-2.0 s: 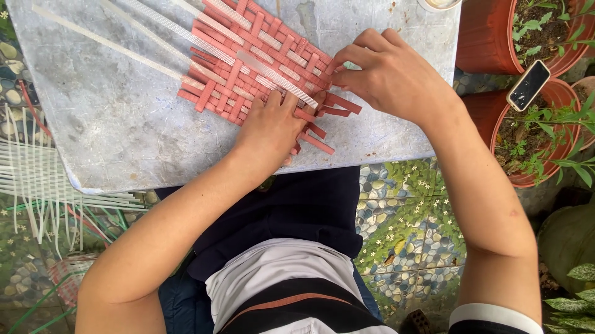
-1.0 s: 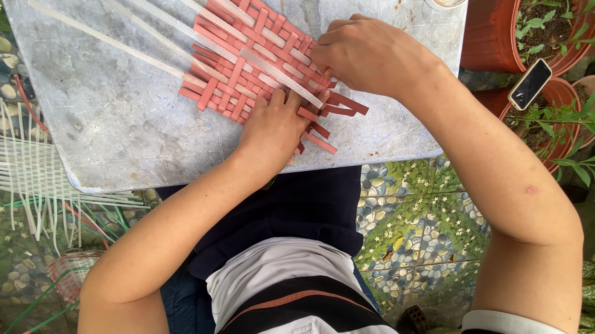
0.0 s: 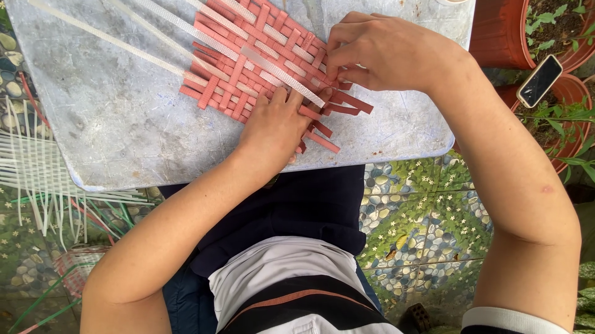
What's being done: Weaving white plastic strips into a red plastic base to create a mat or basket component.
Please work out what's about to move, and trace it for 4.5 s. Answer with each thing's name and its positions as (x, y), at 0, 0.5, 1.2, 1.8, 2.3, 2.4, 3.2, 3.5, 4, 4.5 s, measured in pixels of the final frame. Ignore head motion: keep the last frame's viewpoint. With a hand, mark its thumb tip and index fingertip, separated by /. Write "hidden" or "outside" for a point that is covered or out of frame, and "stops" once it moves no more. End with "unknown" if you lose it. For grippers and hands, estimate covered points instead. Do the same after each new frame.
left hand: (288, 155)/(299, 119) (292, 155)/(297, 122) (289, 159)/(297, 127) (293, 156)/(297, 122) (291, 157)/(297, 124) (291, 154)/(326, 88) (289, 150)/(298, 122) stops
right hand: (340, 78)/(334, 79) (339, 71)/(343, 72) (338, 71)/(344, 67) (334, 73)/(347, 68) (350, 80)/(344, 83) (360, 76)/(342, 82) (367, 74)/(352, 77) (349, 70)/(348, 71) (334, 61)/(317, 52) (340, 67)/(317, 55)

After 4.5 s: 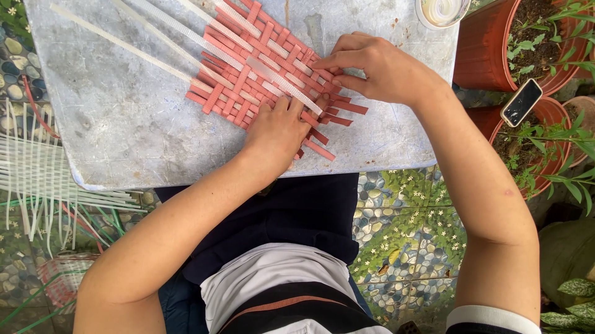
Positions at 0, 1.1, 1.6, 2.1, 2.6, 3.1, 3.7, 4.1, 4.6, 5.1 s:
red and white woven mat: (268, 73) (266, 73) (269, 73) (268, 72) (268, 74) (267, 71) (265, 76) (257, 86) (256, 84) (267, 79)
left hand: (291, 159)/(296, 132) (293, 159)/(320, 97) (289, 155)/(298, 131) (291, 157)/(293, 135) (290, 158)/(293, 135) (284, 153)/(308, 114) (291, 156)/(311, 131) (274, 168)/(282, 152) (277, 163)/(280, 163) (287, 160)/(293, 147)
right hand: (337, 80)/(316, 68) (367, 90)/(350, 78) (352, 69)/(343, 72) (344, 67)/(347, 71) (343, 69)/(330, 61) (350, 78)/(343, 81) (360, 91)/(348, 77) (307, 82)/(302, 38) (287, 101)/(286, 87) (323, 158)/(328, 155)

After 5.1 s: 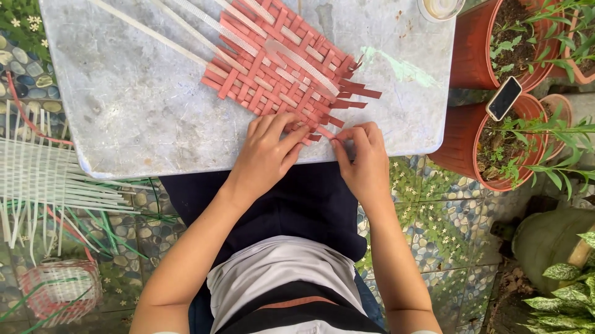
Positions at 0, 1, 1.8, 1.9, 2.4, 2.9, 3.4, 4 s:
left hand: (301, 143)/(308, 130) (317, 125)/(320, 116) (306, 106)/(309, 110) (304, 105)/(304, 108) (299, 101)/(296, 104) (299, 102)/(296, 106) (303, 89)/(299, 113) (293, 118)/(307, 114)
right hand: (335, 142)/(341, 138) (324, 127)/(326, 128) (323, 124)/(325, 128) (325, 127)/(328, 129) (320, 124)/(324, 129) (319, 121)/(324, 132) (335, 134)/(331, 136) (372, 131)/(362, 135)

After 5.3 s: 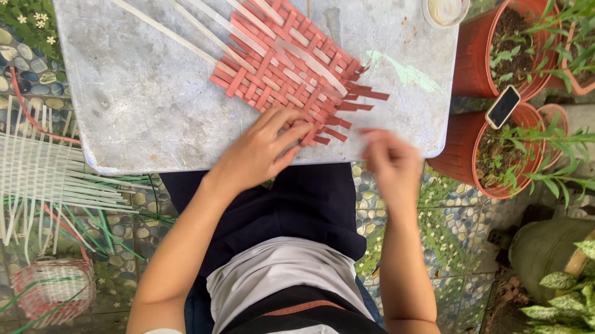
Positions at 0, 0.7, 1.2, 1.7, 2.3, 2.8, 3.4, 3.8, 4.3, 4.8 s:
red and white woven mat: (288, 65) (279, 51) (318, 36) (369, 18) (287, 81) (298, 73) (287, 67) (286, 65) (287, 63) (291, 64)
left hand: (296, 145)/(311, 130) (287, 186)/(292, 183) (285, 185)/(290, 181) (286, 184)/(290, 179) (285, 184)/(290, 180) (271, 209)/(276, 201) (149, 125)/(144, 120) (152, 113)/(152, 112) (154, 112)/(153, 110) (161, 118)/(156, 112)
right hand: (373, 138)/(362, 132) (307, 22)/(328, 36) unknown

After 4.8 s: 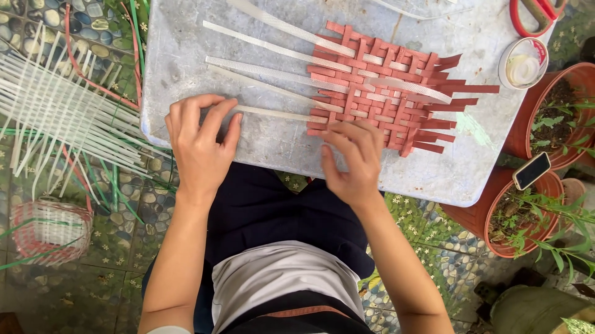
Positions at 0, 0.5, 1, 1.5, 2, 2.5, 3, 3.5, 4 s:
left hand: (236, 110)/(234, 104) (231, 108)/(217, 97) (228, 107)/(229, 103) (236, 107)/(239, 98) (240, 111)/(241, 96) (241, 108)/(241, 101) (237, 108)/(238, 103) (231, 111)/(241, 103) (226, 119)/(229, 108)
right hand: (323, 142)/(320, 134) (252, 115)/(249, 105) (250, 110)/(242, 108) (253, 107)/(244, 96) (252, 108)/(246, 106) (253, 111)/(252, 112) (263, 104)/(252, 98) (264, 105)/(256, 101) (263, 105)/(258, 103)

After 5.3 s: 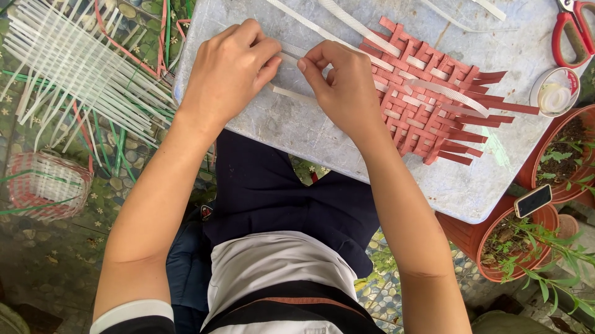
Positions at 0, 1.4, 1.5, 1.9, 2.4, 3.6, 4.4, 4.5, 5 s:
left hand: (274, 55)/(270, 55) (294, 58)/(297, 56) (293, 53)/(296, 58) (298, 55)/(293, 73) (295, 54)/(294, 69) (292, 55)/(282, 77) (292, 64)/(304, 48) (291, 63)/(294, 64) (272, 48)/(275, 38)
right hand: (300, 62)/(305, 75) (302, 65)/(299, 76) (303, 65)/(301, 75) (303, 66)/(300, 76) (304, 64)/(298, 78) (303, 72)/(298, 78) (308, 69)/(312, 68) stops

